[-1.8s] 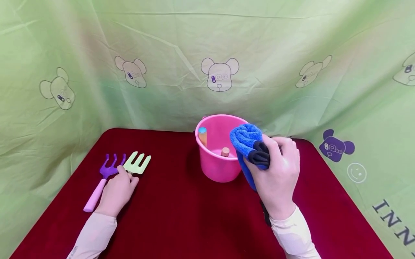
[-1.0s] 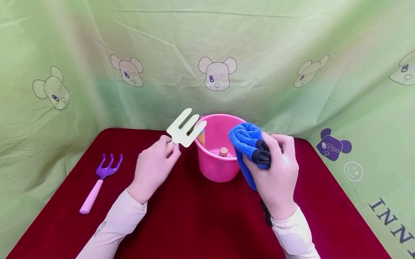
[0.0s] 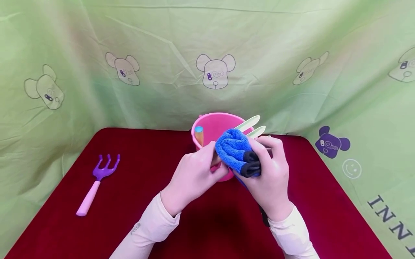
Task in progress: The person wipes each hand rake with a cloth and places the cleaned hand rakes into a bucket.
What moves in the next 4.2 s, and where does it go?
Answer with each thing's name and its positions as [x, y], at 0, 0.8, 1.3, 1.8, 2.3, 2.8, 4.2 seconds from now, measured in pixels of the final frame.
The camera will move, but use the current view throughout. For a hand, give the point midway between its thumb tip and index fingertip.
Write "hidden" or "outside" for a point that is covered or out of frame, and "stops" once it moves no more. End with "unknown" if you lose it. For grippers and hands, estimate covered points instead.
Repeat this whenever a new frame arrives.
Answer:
blue cloth with black trim: [237, 153] [235, 153] [238, 153] [241, 151] [253, 147] [259, 145] [273, 144]
right hand: [243, 151] [245, 151] [247, 150] [251, 147] [262, 143] [269, 140] [284, 141]

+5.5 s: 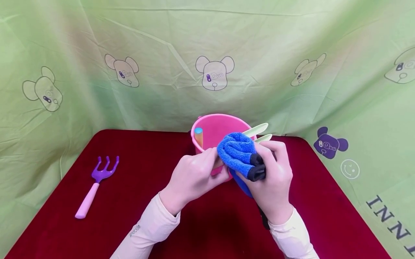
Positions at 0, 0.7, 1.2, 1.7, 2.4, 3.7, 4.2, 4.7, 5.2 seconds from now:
light green hand rake with wooden handle: [224, 158] [223, 158] [224, 158] [224, 158] [225, 157] [217, 143] [225, 140] [231, 140] [246, 139]
blue cloth with black trim: [240, 156] [241, 156] [242, 155] [245, 154] [267, 146] [276, 142] stops
left hand: [227, 166] [227, 166] [226, 165] [228, 164] [224, 160] [214, 151] [223, 149] [240, 143] [252, 143]
right hand: [247, 154] [250, 152] [250, 152] [254, 148] [279, 142] [289, 138] [287, 138] stops

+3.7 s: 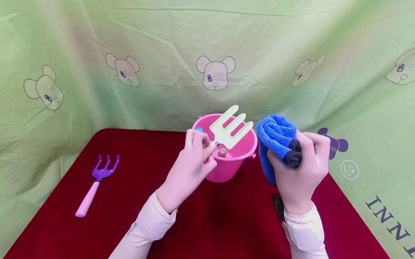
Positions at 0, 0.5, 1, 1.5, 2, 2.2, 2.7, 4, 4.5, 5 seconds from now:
light green hand rake with wooden handle: [217, 142] [226, 140] [232, 140] [247, 139] hidden hidden hidden [246, 152] stops
blue cloth with black trim: [276, 142] [275, 143] [275, 144] [274, 144] [272, 143] [272, 143] [272, 144] [270, 146] stops
left hand: [215, 151] [224, 148] [241, 143] [252, 143] [250, 151] [251, 150] [252, 147] [139, 172] [101, 185] [95, 190]
right hand: [289, 138] [287, 138] [286, 139] [285, 139] [284, 139] [283, 139] [283, 139] [282, 141] [280, 141] [278, 141]

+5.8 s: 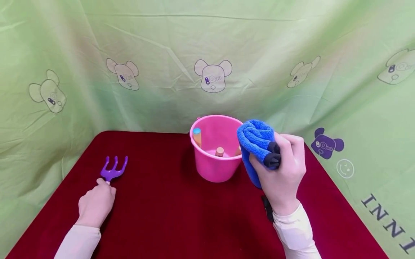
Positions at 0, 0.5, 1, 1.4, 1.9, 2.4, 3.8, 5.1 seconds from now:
purple hand rake with pink handle: [106, 182] [121, 169] [149, 156] [178, 153] [209, 149] [210, 149] [210, 157] [211, 157]
blue cloth with black trim: [257, 146] [254, 147] [248, 149] [244, 151] [237, 152] [231, 152] [235, 155] [245, 146]
left hand: [105, 185] [119, 179] [147, 165] [176, 160] [209, 157] [215, 159] [215, 165] [219, 158]
right hand: [267, 141] [265, 143] [257, 146] [253, 148] [244, 149] [239, 148] [249, 145] [256, 138]

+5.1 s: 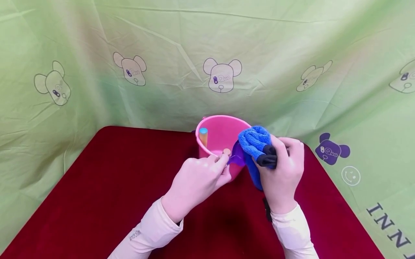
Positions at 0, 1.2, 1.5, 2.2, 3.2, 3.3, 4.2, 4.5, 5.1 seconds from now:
purple hand rake with pink handle: [229, 160] [227, 157] [223, 155] [223, 155] [218, 151] [218, 151] [223, 153] [223, 156] [228, 158]
blue cloth with black trim: [256, 149] [263, 146] [261, 147] [253, 148] [264, 148] [266, 149] [258, 154] [238, 157] [237, 161]
left hand: [228, 160] [227, 160] [221, 162] [221, 163] [220, 156] [219, 156] [223, 158] [225, 163] [230, 168]
right hand: [268, 141] [276, 140] [271, 143] [267, 143] [273, 144] [274, 144] [267, 150] [246, 154] [254, 150]

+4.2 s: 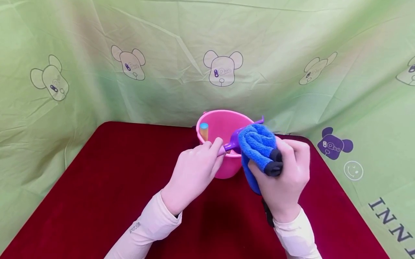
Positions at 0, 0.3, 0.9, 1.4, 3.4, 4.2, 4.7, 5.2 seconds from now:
purple hand rake with pink handle: [224, 149] [223, 152] [228, 154] [233, 154] [234, 156] [229, 152] stops
blue cloth with black trim: [259, 150] [239, 153] [238, 157] [247, 155] [291, 146] [297, 143] [260, 157] [242, 158]
left hand: [224, 154] [225, 160] [231, 164] [233, 160] [228, 156] [222, 158] [222, 156] [225, 160]
right hand: [268, 146] [247, 150] [255, 147] [257, 149] [299, 139] [308, 137] [271, 151] [255, 151]

